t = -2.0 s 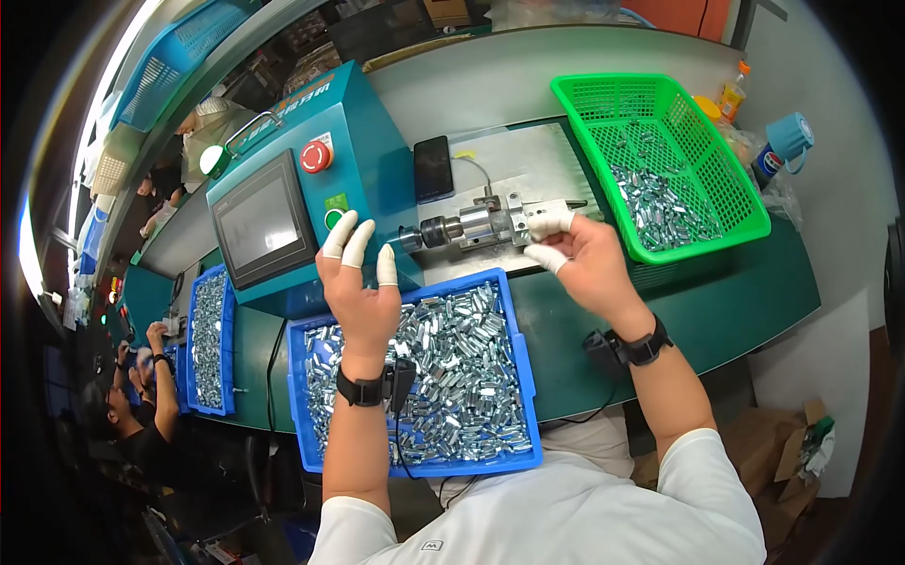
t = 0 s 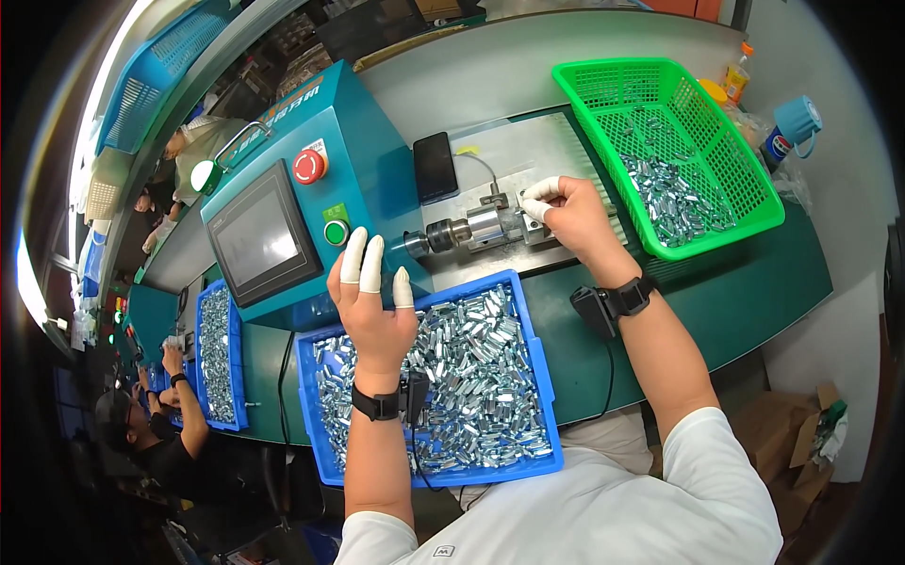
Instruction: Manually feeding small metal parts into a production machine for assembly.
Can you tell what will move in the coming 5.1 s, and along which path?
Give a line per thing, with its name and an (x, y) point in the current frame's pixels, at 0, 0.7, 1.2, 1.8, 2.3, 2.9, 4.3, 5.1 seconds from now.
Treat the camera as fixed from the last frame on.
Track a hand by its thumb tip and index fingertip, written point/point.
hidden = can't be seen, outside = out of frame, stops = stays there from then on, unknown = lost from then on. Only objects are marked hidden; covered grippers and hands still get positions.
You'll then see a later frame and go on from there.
sliding metal fixture block: (542, 222) (543, 223) (536, 222) (536, 221) (540, 216) (541, 217) (550, 220) (559, 214)
small silver metal part: hidden hidden hidden hidden hidden hidden (506, 298) (521, 211)
right hand: (524, 203)/(524, 201) (534, 232)/(533, 214) (519, 237)/(519, 218) (520, 238)/(518, 220) (522, 235)/(520, 217) (537, 242)/(530, 211) (560, 218)/(558, 188) (543, 242)/(541, 206)

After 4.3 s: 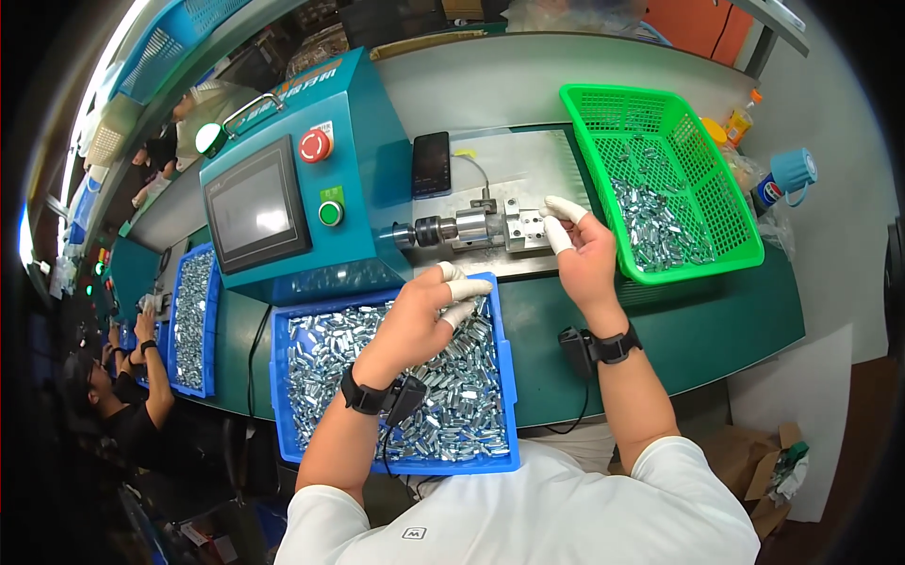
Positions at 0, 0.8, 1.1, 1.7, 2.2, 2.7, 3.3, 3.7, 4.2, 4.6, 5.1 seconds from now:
small silver metal part: (479, 298) (505, 218) hidden hidden hidden (507, 222) (497, 221) (607, 176) hidden hidden hidden
small silver metal part: hidden hidden hidden hidden hidden hidden hidden hidden hidden (440, 327) (493, 240)
left hand: (470, 310)/(483, 292) (488, 223)/(499, 213) (481, 253)/(494, 236) (462, 346)/(469, 323) unknown
right hand: (541, 229)/(543, 201) (522, 250)/(525, 216) (507, 270)/(509, 220) (501, 291)/(498, 225) (502, 289)/(500, 223) (513, 267)/(513, 219) (513, 256)/(502, 223) (580, 204)/(601, 166) (538, 243)/(549, 204) (527, 250)/(536, 211) (523, 253)/(531, 213)

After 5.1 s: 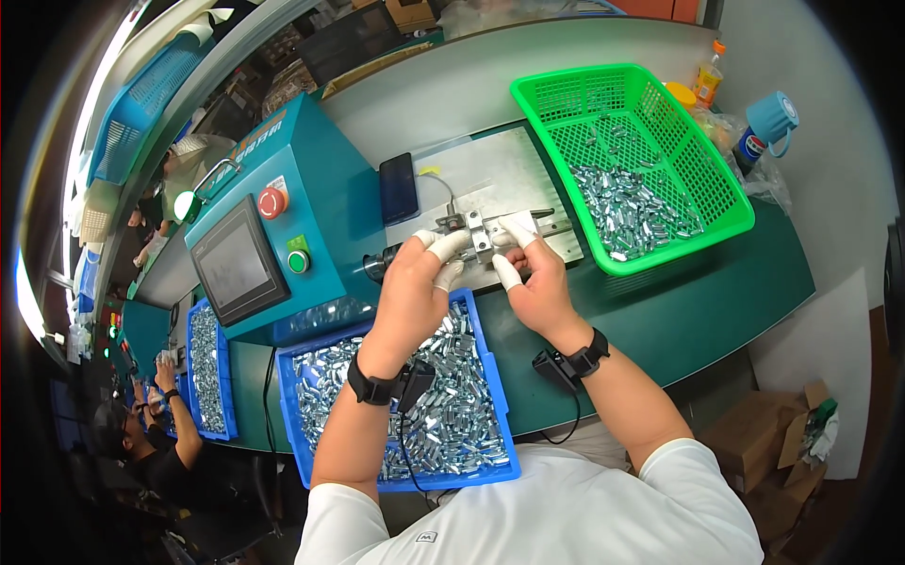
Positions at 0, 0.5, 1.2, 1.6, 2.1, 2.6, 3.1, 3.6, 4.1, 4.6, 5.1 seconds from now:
sliding metal fixture block: (513, 232) (510, 229) (512, 232) (511, 231) (505, 234) (496, 237) (494, 238) (501, 235) (488, 233) stops
small silver metal part: (465, 254) (478, 222) (483, 229) (482, 230) hidden hidden hidden (482, 230) (469, 232) (568, 170) hidden
left hand: (454, 266)/(465, 243) (471, 230)/(473, 217) (463, 238)/(474, 225) (452, 244)/(469, 229) (444, 358)/(449, 343) (458, 368)/(461, 349) (458, 369)/(461, 350) stops
right hand: (501, 261)/(502, 219) (504, 260)/(507, 217) (503, 258)/(501, 224) (498, 262)/(496, 227) (488, 272)/(487, 227) (483, 292)/(479, 233) (483, 295)/(477, 234) (495, 271)/(487, 230) (489, 264)/(473, 231) (545, 208)/(556, 164) (523, 245)/(530, 202)

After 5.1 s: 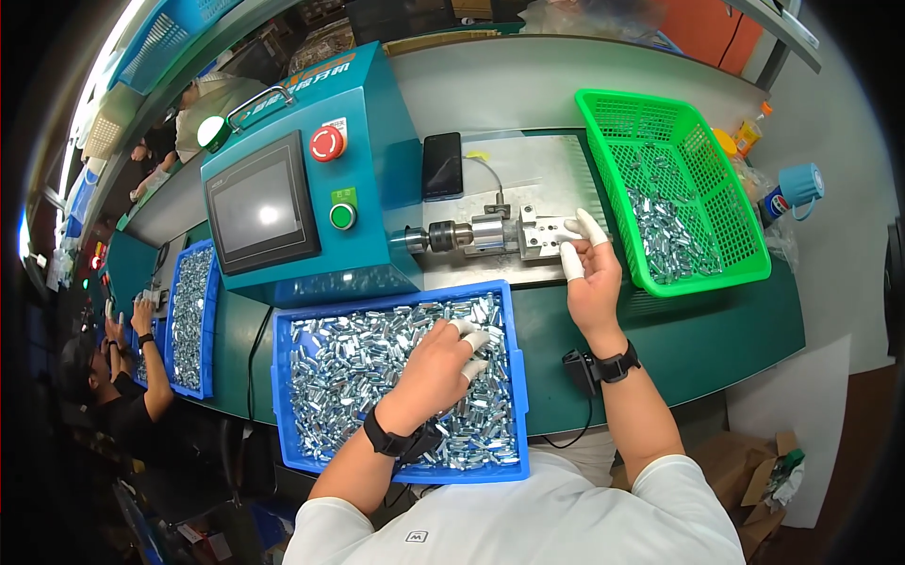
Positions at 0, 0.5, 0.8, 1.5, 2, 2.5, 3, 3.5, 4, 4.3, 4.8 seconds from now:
small silver metal part: hidden hidden hidden hidden (457, 344) (476, 330) (517, 225) (521, 224) hidden hidden hidden
left hand: (480, 363)/(485, 340) (477, 362)/(481, 343) (472, 361)/(478, 341) (443, 371)/(458, 355) (448, 352)/(452, 342) (467, 337)/(467, 324) (508, 234)/(512, 222) (489, 237)/(513, 221) (467, 355)/(480, 336) (469, 361)/(476, 343) (470, 365)/(479, 345)
right hand: (561, 250)/(576, 210) (558, 258)/(569, 219) (558, 257)/(569, 219) (558, 258)/(569, 218) (556, 258)/(566, 219) (546, 260)/(555, 223) (541, 261)/(550, 225) (539, 264)/(547, 222) (519, 276)/(520, 226) (517, 280)/(516, 228) (517, 287)/(515, 230)

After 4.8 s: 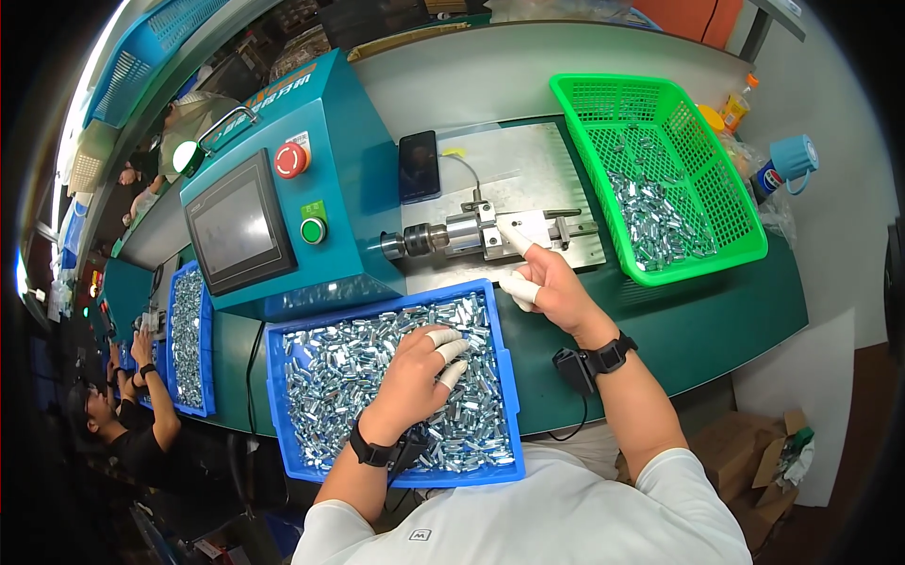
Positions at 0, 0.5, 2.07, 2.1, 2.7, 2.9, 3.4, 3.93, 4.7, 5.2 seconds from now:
small silver metal part: hidden hidden (437, 331) (437, 330) (482, 274) (500, 247) (508, 234) (505, 219) stops
left hand: (461, 366)/(468, 346) (449, 357)/(454, 332) (436, 353)/(441, 331) (435, 349)/(438, 326) (474, 290)/(485, 263) (481, 265)/(503, 241) (489, 245)/(505, 224) (487, 224)/(502, 212) (462, 354)/(469, 337) (462, 359)/(466, 343)
right hand: (501, 285)/(496, 226) (506, 273)/(502, 224) (542, 254)/(561, 210) (541, 255)/(560, 210) (535, 259)/(550, 211) (533, 259)/(549, 211) (533, 260)/(548, 211) (536, 259)/(547, 212) (510, 268)/(514, 218) (502, 279)/(511, 221)

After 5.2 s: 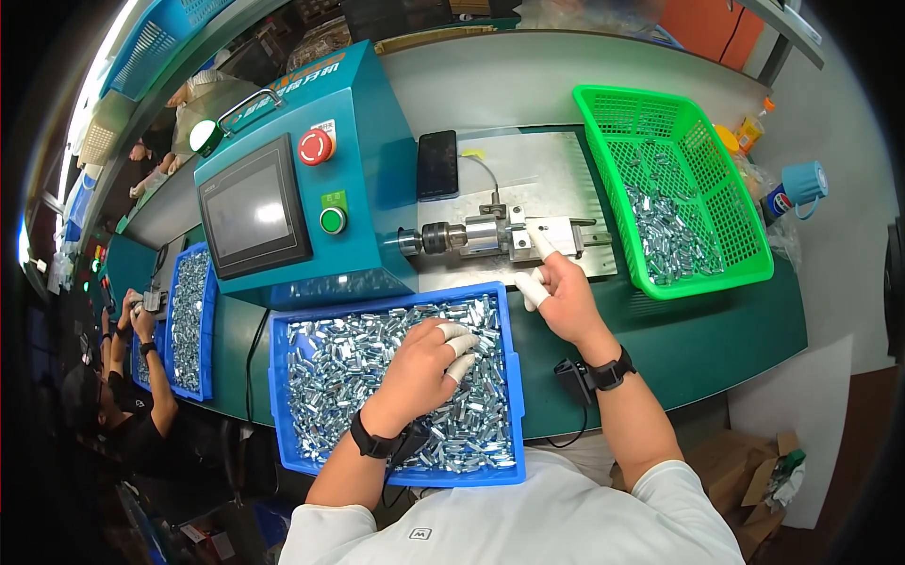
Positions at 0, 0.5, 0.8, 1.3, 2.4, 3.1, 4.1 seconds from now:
small silver metal part: hidden hidden hidden hidden hidden (481, 359) (491, 301)
left hand: (470, 360)/(475, 344) (472, 363)/(477, 345) (472, 363)/(477, 345) (475, 367)/(482, 344) (480, 373)/(493, 354) (475, 367)/(483, 358) (480, 304)/(489, 292)
right hand: (515, 283)/(527, 226) (506, 294)/(517, 227) (505, 294)/(516, 225) (515, 285)/(521, 229) (586, 228)/(611, 185) (562, 258)/(577, 219) (556, 262)/(567, 221)

